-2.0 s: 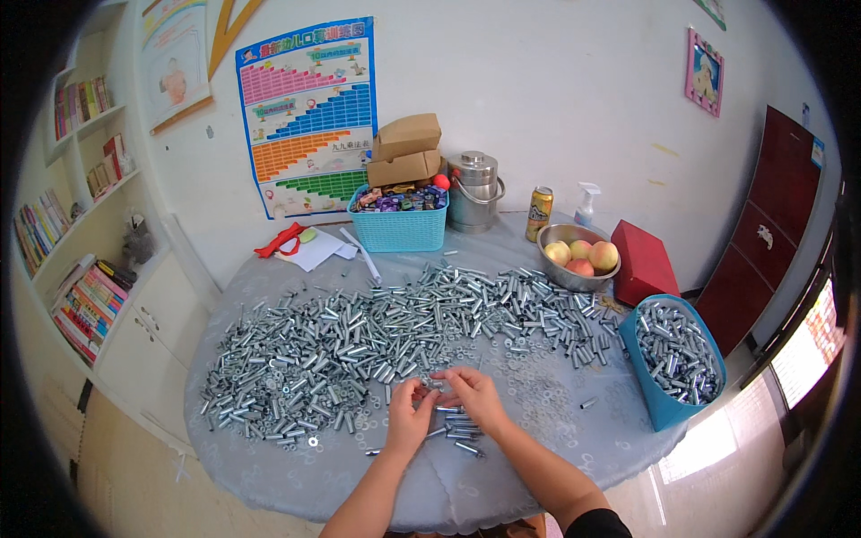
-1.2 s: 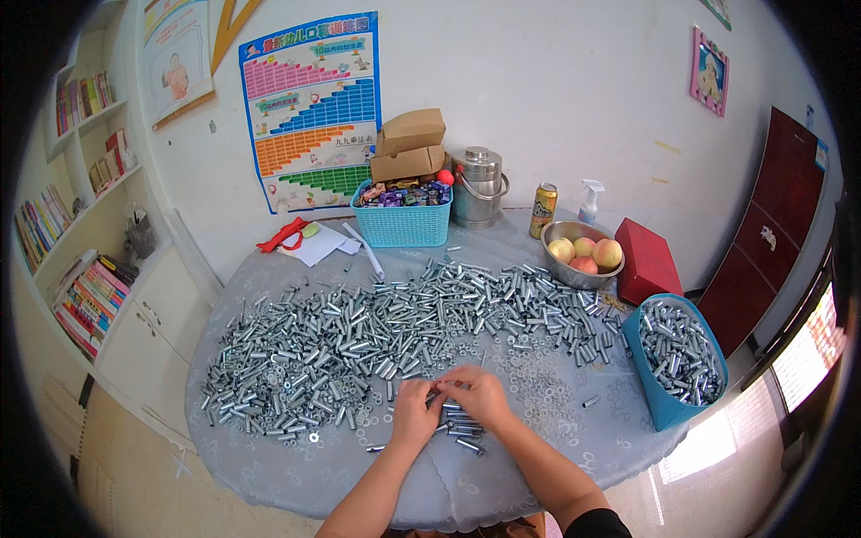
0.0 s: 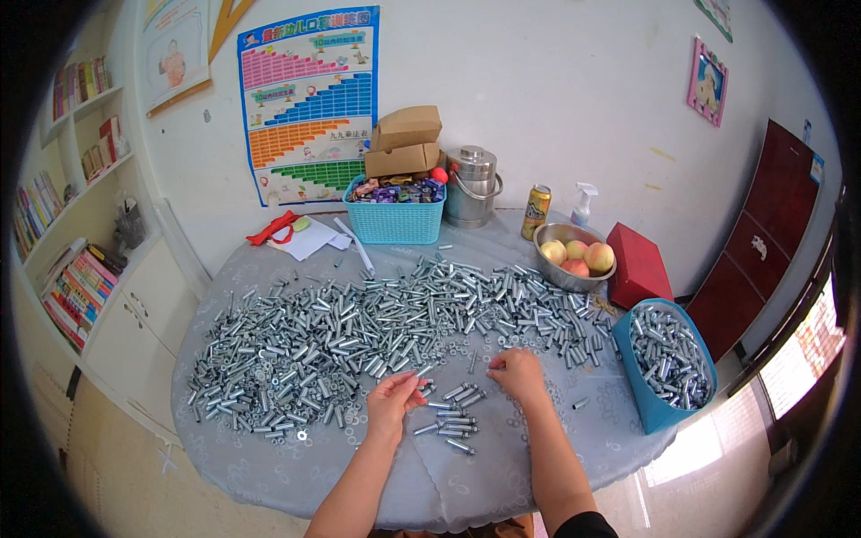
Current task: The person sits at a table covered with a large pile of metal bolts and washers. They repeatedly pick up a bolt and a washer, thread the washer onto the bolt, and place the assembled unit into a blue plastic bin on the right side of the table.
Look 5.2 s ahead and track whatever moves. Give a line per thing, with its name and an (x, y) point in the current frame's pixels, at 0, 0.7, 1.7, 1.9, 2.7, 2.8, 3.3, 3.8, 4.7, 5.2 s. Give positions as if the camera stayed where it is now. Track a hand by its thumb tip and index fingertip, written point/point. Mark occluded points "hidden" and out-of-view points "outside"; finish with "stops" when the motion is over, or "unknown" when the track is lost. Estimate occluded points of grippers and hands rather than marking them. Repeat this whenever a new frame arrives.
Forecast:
small metal washer: hidden (469, 369) (447, 368) (442, 370) hidden hidden hidden hidden hidden hidden
left hand: (413, 380)/(415, 374) (417, 382)/(420, 375) (420, 384)/(424, 379) (419, 384)/(422, 379) (408, 379)/(414, 374) (396, 374)/(401, 370) (397, 375)/(401, 371) (399, 375)/(405, 371) (412, 381)/(418, 380) (415, 382)/(420, 381)
right hand: (491, 373)/(495, 364) (471, 373)/(473, 362) (453, 363)/(450, 363) (452, 364)/(447, 364) (455, 362)/(447, 358) (467, 356)/(461, 353) (457, 369)/(452, 363) (451, 380)/(455, 374) (447, 374)/(444, 364) (455, 359)/(450, 373)

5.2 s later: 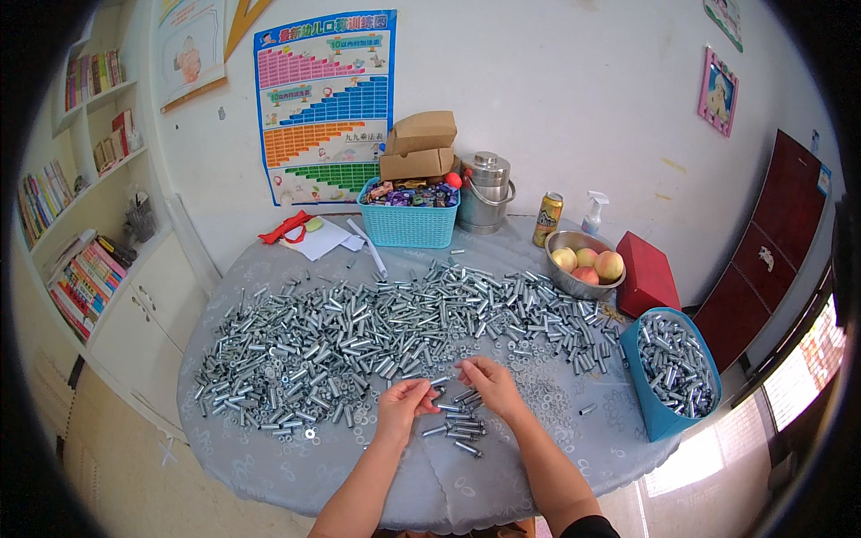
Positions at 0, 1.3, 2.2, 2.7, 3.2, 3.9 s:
metal expansion bolt: hidden hidden hidden (401, 377) (420, 378) (419, 376)
left hand: (425, 384)/(430, 383) (444, 395)/(440, 387) (364, 356)/(362, 356) (402, 376)/(400, 376) (414, 382)/(415, 383) (411, 382)/(415, 373)
right hand: (465, 362)/(460, 376) (457, 383)/(457, 382) (447, 386)/(447, 377) (442, 384)/(445, 374) (455, 372)/(453, 362) (502, 349)/(501, 343)

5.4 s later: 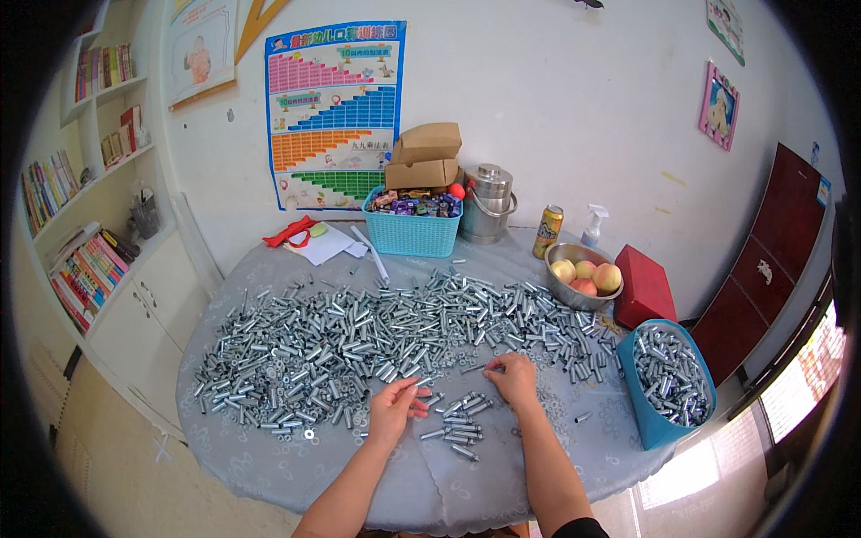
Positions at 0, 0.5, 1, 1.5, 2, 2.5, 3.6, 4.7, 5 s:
metal expansion bolt: (422, 382) (430, 386) (433, 386) (425, 383) (410, 375) (411, 374) (421, 383) (430, 389) (439, 392)
small metal washer: (486, 371) (452, 372) (442, 381) (433, 380) hidden hidden hidden hidden hidden
left hand: (413, 388)/(419, 380) (420, 391)/(426, 384) (420, 392)/(427, 385) (413, 388)/(421, 384) (401, 381)/(407, 378) (406, 384)/(411, 380) (408, 386)/(415, 384) (415, 390)/(421, 393) (423, 392)/(429, 396)
right hand: (487, 374)/(493, 366) (459, 377)/(457, 370) (448, 385)/(445, 376) (447, 387)/(439, 375) (457, 382)/(451, 372) (458, 384)/(454, 372) (448, 382)/(450, 375) (447, 387)/(446, 382) (456, 381)/(453, 397)

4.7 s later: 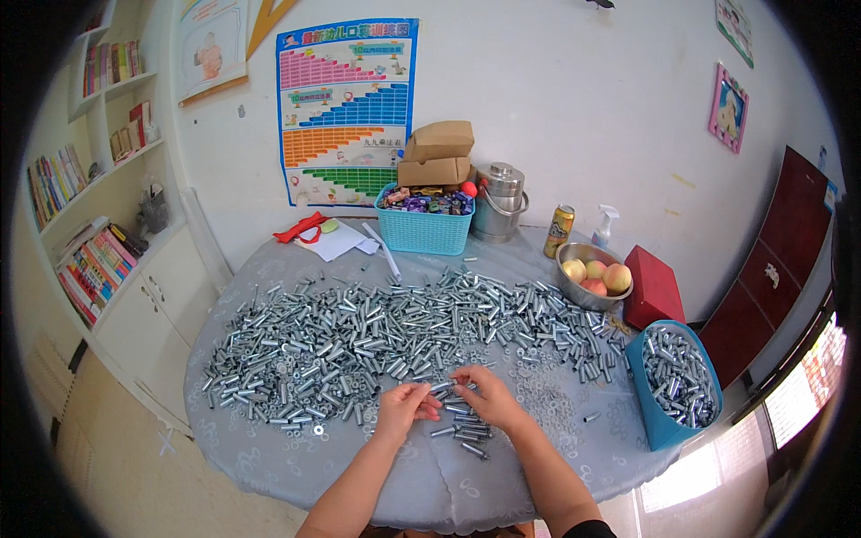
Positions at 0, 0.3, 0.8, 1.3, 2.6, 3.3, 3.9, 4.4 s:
left hand: (426, 387)/(432, 390) (434, 390)/(440, 393) (424, 384)/(430, 388) (422, 382)/(428, 382) (419, 402)/(421, 396) (416, 382)/(411, 376) (416, 378)/(417, 369) (426, 389)/(424, 378)
right hand: (458, 384)/(457, 379) (467, 378)/(464, 394) (466, 375)/(453, 384) (462, 379)/(455, 375) (472, 368)/(471, 360) (463, 347)/(461, 347) (465, 347)/(464, 344) (452, 378)/(450, 369)

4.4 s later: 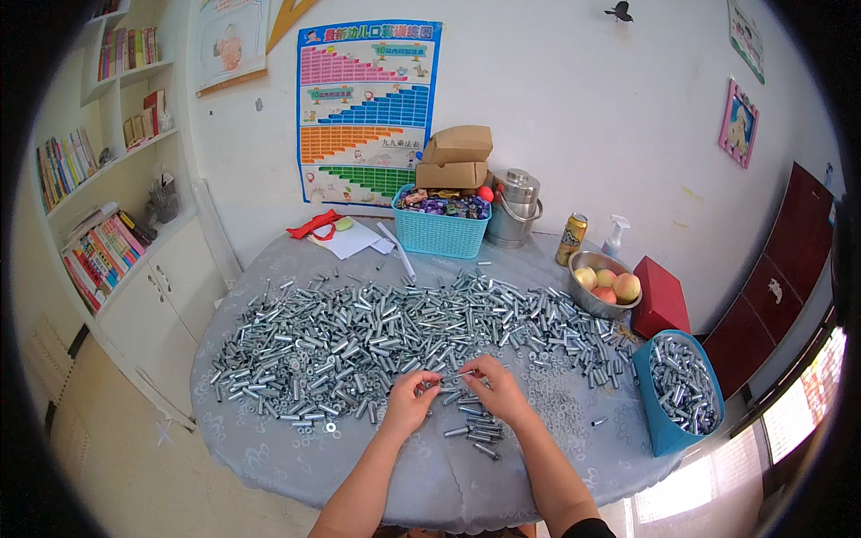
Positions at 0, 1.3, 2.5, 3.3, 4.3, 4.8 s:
small metal washer: hidden hidden (497, 366) (490, 364) (453, 376) (458, 374)
right hand: (467, 379)/(466, 370) (504, 372)/(507, 366) (498, 372)/(499, 362) (491, 372)/(493, 366) (459, 381)/(459, 372) (464, 376)/(463, 368)

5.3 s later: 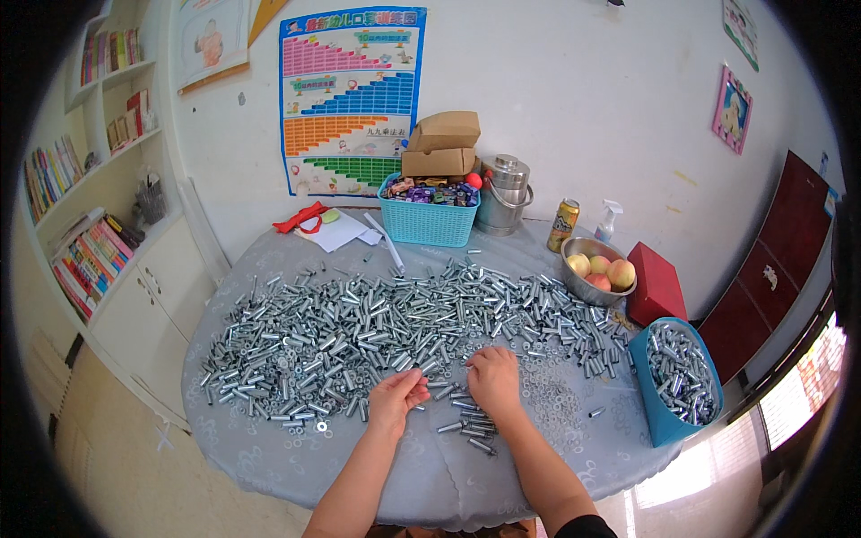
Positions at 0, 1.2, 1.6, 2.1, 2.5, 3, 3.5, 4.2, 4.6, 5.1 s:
metal expansion bolt: (426, 367) (436, 373) stops
small metal nut: hidden hidden hidden (448, 382) (459, 360) (452, 367) (454, 376) hidden hidden hidden
right hand: (471, 370)/(469, 366) (456, 382)/(455, 375) (453, 385)/(454, 378) (452, 386)/(453, 379) (463, 364)/(461, 358) (457, 369)/(454, 362) (453, 382)/(454, 372) (462, 365)/(455, 377) (464, 363)/(453, 374) (452, 375)/(452, 374)

